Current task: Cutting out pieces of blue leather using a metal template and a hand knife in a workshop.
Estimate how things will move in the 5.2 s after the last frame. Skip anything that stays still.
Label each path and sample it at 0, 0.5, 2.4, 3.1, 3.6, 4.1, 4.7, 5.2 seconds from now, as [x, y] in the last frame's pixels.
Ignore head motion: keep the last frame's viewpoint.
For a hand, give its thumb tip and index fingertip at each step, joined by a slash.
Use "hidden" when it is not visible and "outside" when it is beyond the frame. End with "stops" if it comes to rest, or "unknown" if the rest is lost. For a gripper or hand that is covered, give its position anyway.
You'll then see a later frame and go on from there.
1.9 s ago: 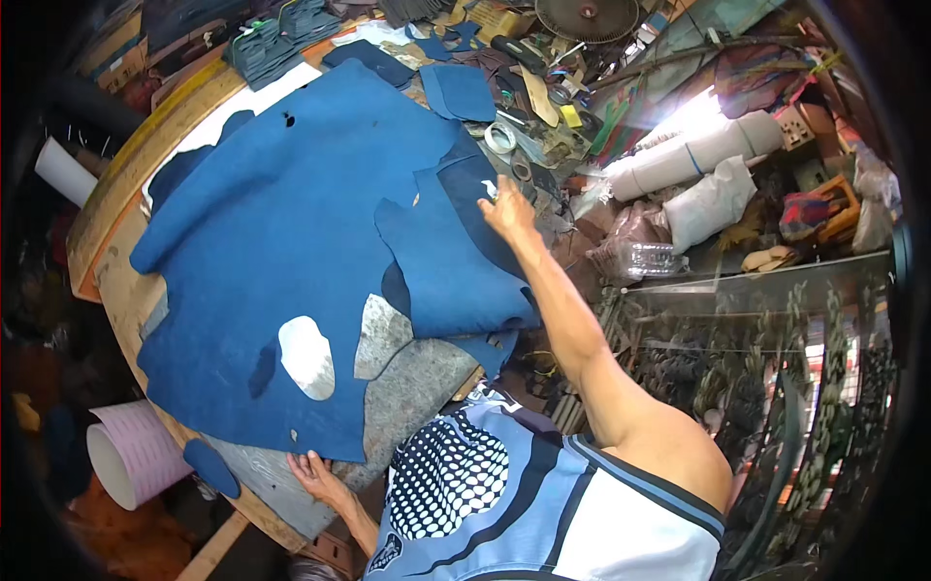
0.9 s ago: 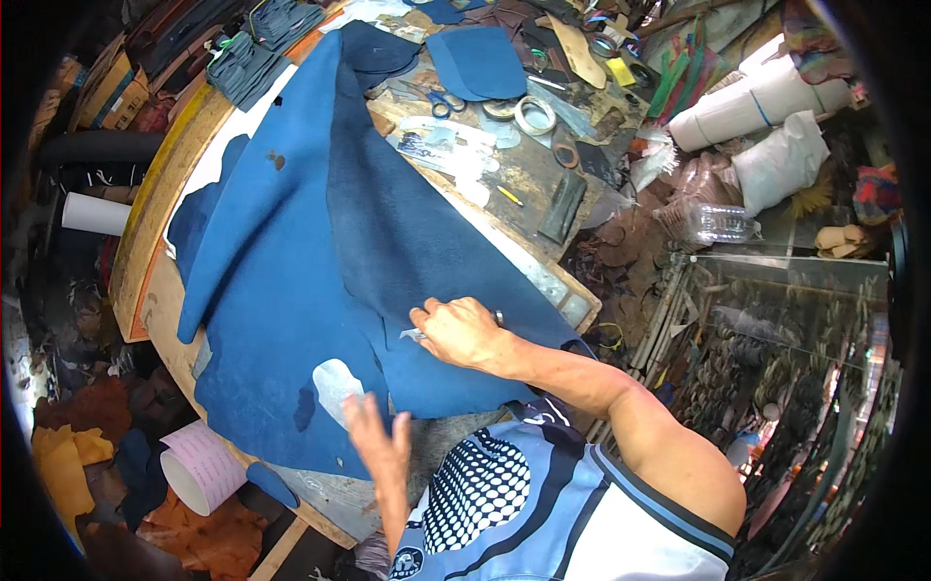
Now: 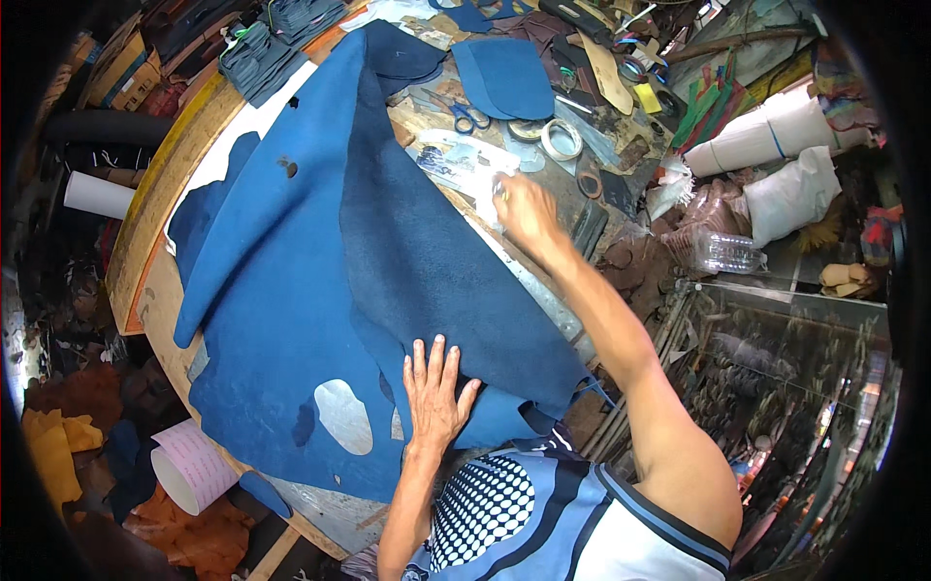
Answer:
hand knife: [499, 189] [508, 141] [414, 457] [399, 455] [388, 446] hidden hidden hidden
narrow curved metal template: hidden hidden [360, 447] [362, 449] [361, 452] [358, 449] [357, 448] [358, 469]
left hand: [474, 384]/[453, 350] [496, 382]/[479, 346] [357, 464]/[314, 457] [374, 456]/[321, 444] [369, 457]/[315, 448] [372, 454]/[312, 444] [353, 446]/[309, 439] [317, 472]/[299, 465]
right hand: [496, 197]/[497, 184] [503, 163]/[508, 150] [399, 465]/[394, 456] [398, 468]/[384, 446] [390, 458]/[374, 434] [414, 468]/[385, 444] [412, 467]/[384, 442] [413, 475]/[397, 456]

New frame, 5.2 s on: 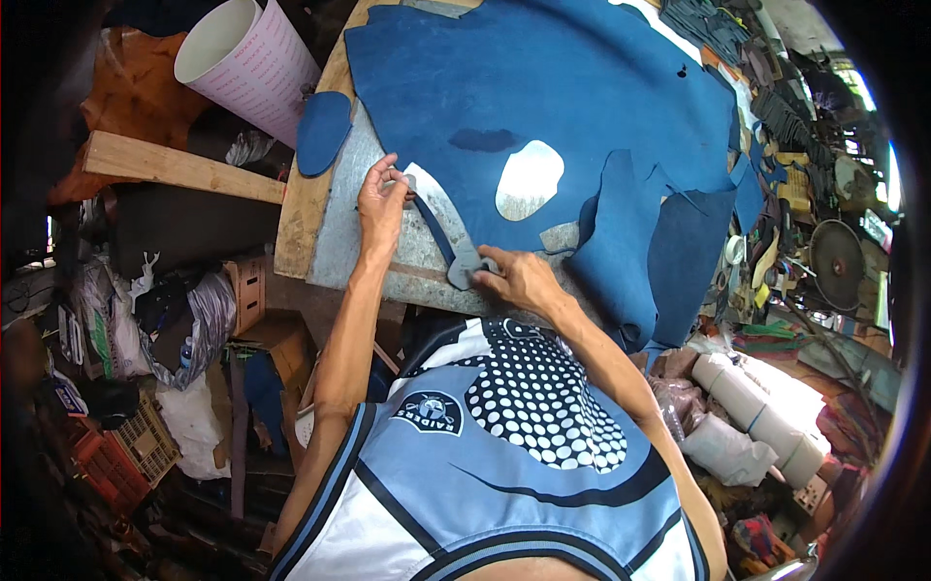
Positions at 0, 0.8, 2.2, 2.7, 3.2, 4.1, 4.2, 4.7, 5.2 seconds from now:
large blue leather hide: [570, 109] [570, 109] [578, 133] [601, 139] [585, 126] [553, 100] stops
hand knife: hidden [719, 266] [718, 206] [703, 268] [676, 280] [683, 232] [669, 216] [636, 295] [626, 343]
narrow curved metal template: [448, 221] [746, 204] [746, 176] stops
small oval metal template: [529, 180] [529, 180] [529, 180] [529, 180] [529, 180] [529, 180] [529, 180] [529, 180] [579, 185]
large rounded metal template: hidden hidden hidden hidden hidden [540, 85] [546, 93] [627, 172] [654, 224]
left hand: [405, 178]/[394, 155] [465, 182]/[455, 144] [540, 234]/[544, 193] [626, 263]/[653, 230] [621, 212]/[631, 184] [491, 12]/[487, 13] [496, 15]/[490, 15] [495, 163]/[463, 121] [569, 225]/[573, 181]
right hand: [482, 280]/[483, 253] [730, 229]/[727, 228] [710, 197]/[719, 199] [696, 247]/[706, 241] [673, 276]/[682, 267] [671, 214]/[683, 198] [651, 196]/[658, 177] [650, 255]/[646, 238] [655, 312]/[657, 292]

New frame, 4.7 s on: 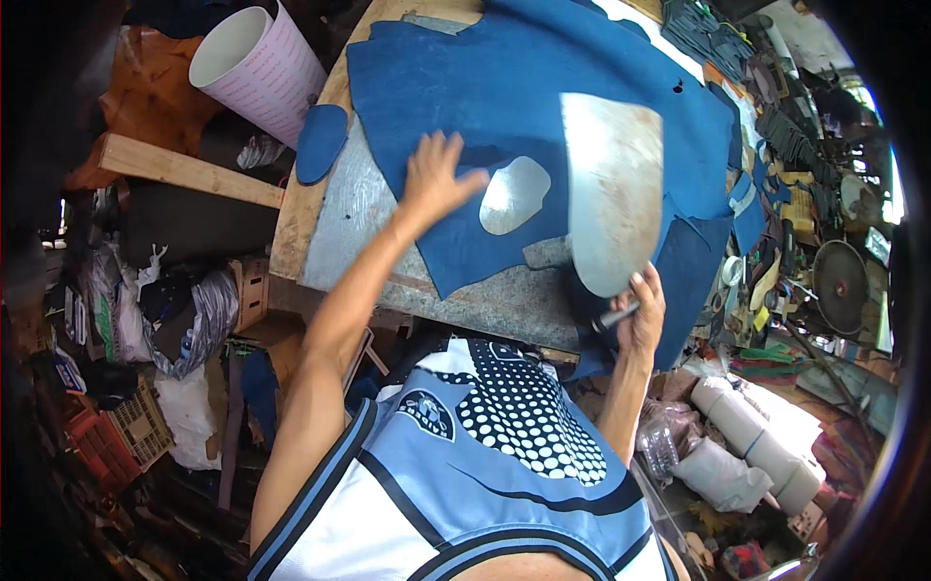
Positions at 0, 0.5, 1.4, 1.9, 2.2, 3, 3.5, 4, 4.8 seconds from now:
large blue leather hide: [545, 123] [545, 123] [545, 123] [545, 123] [569, 153] [595, 180] stops
hand knife: [618, 314] [607, 361] [608, 314] [682, 325] [683, 333] [763, 356] [749, 361] [729, 368] [555, 279]
small oval metal template: [514, 195] [568, 201] [553, 162] [605, 238] stops
large rounded metal template: [614, 189] [641, 242] [643, 183] [707, 235] [691, 252] [768, 272] [735, 270] [762, 264] [494, 196]
left hand: [483, 177]/[455, 136] [558, 241]/[563, 197] [521, 169]/[532, 169] [389, 147]/[365, 132] [389, 151]/[370, 150] [483, 298]/[480, 298] [537, 293]/[530, 258] [453, 129]/[437, 99] [480, 342]/[480, 310]
right hand: [633, 274]/[632, 256] [638, 331]/[642, 311] [635, 285]/[637, 256] [698, 298]/[700, 289] [695, 305]/[698, 297] [768, 324]/[769, 321] [750, 319]/[754, 316] [754, 338]/[761, 337] [541, 246]/[551, 228]

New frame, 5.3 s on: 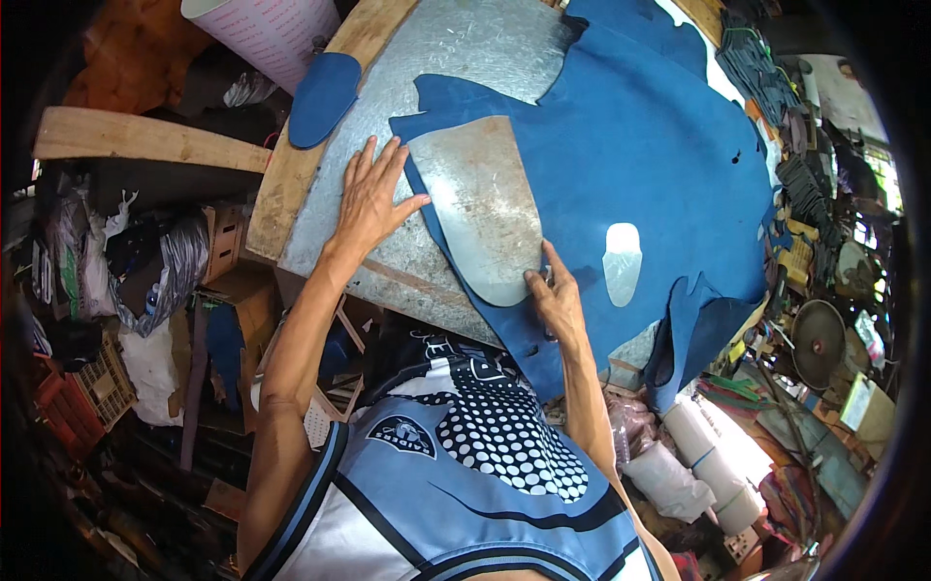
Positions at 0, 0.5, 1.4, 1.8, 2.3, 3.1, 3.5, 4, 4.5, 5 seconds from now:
hand knife: [548, 283] [541, 290] [544, 242] [533, 244] [562, 285] [557, 326] [552, 325] [544, 323] [537, 321] [527, 323]
large rounded metal template: [480, 206] [476, 212] [473, 183] [470, 180] [494, 183] [485, 221] [521, 240] [523, 193] [497, 225] [482, 219]
left hand: [424, 198]/[402, 149] [423, 201]/[405, 159] [418, 180]/[395, 142] [418, 178]/[394, 139] [421, 180]/[395, 135] [427, 192]/[406, 144] [475, 259]/[477, 216] [505, 223]/[508, 203] [459, 245]/[444, 195] [448, 250]/[424, 197]
right hand: [531, 278]/[545, 249] [525, 286]/[542, 249] [530, 245]/[546, 214] [513, 248]/[541, 210] [555, 241]/[561, 222] [509, 330]/[496, 309] [560, 341]/[552, 327] [514, 320]/[554, 278] [559, 271]/[564, 271] [539, 272]/[547, 257]

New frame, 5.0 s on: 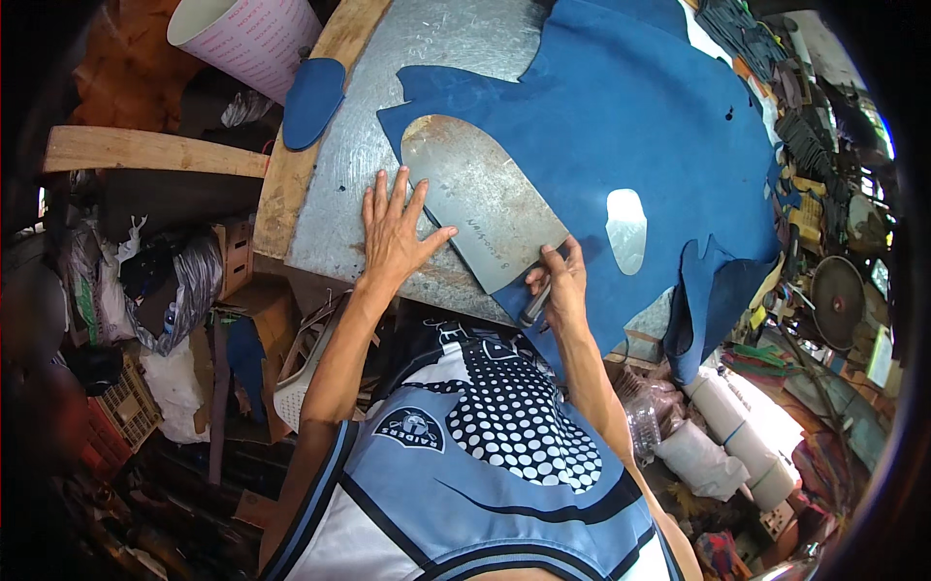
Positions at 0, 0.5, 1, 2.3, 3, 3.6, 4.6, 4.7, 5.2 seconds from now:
hand knife: [538, 301] [505, 164] [564, 223] [575, 247] [596, 277] [565, 270] [556, 332] [553, 335] [422, 154]
large rounded metal template: [483, 199] [446, 162] [474, 189] [476, 203] [472, 197] [478, 195] [486, 199] stops
left hand: [452, 233]/[423, 183] [420, 204]/[396, 162] [427, 211]/[410, 172] [444, 237]/[419, 194] [436, 227]/[413, 184] [435, 225]/[409, 183] [437, 225]/[418, 186] [442, 225]/[433, 189] [508, 173]/[476, 142]
right hand: [546, 247]/[553, 233] [505, 171]/[497, 139] [552, 223]/[557, 213] [558, 242]/[555, 222] [583, 237]/[580, 224] [556, 259]/[561, 234] [563, 294]/[544, 284] [560, 302]/[539, 290] [418, 174]/[427, 155]

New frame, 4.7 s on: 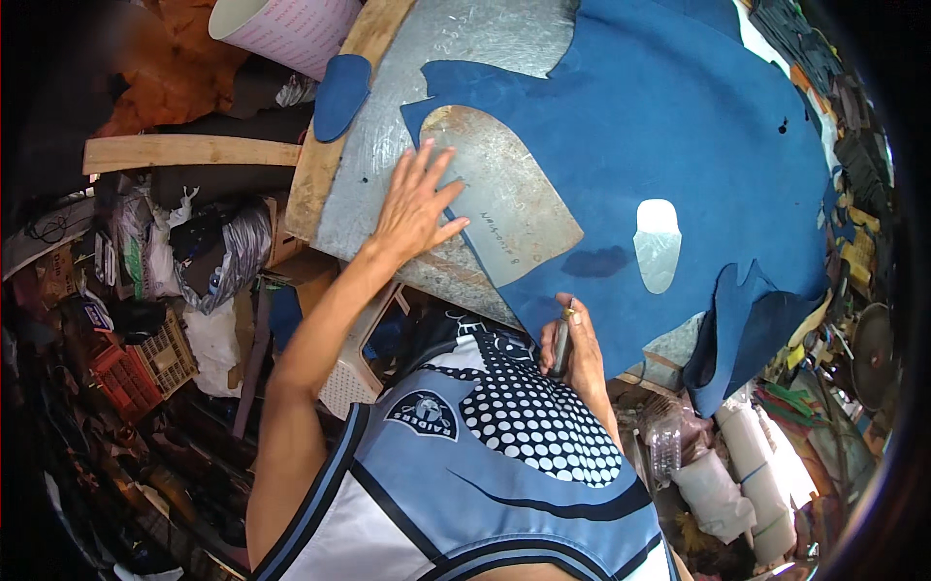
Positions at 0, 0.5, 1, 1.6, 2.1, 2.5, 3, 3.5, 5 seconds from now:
hand knife: [561, 343] [442, 150] [447, 148] [447, 151] [449, 163] [460, 186] [458, 191] [453, 174] [500, 270]
left hand: [463, 220]/[455, 184] [522, 172]/[503, 137] [502, 203]/[509, 152] [506, 206]/[497, 146] [527, 191]/[523, 152] [489, 149]/[489, 145] [465, 156]/[473, 140] [460, 152]/[472, 137] [503, 230]/[509, 161]
right hand: [571, 310]/[555, 294] [436, 169]/[447, 151] [439, 155]/[450, 137] [436, 153]/[449, 140] [441, 167]/[451, 150] [458, 193]/[464, 180] [468, 207]/[468, 189] [459, 189]/[461, 170] [509, 285]/[506, 263]

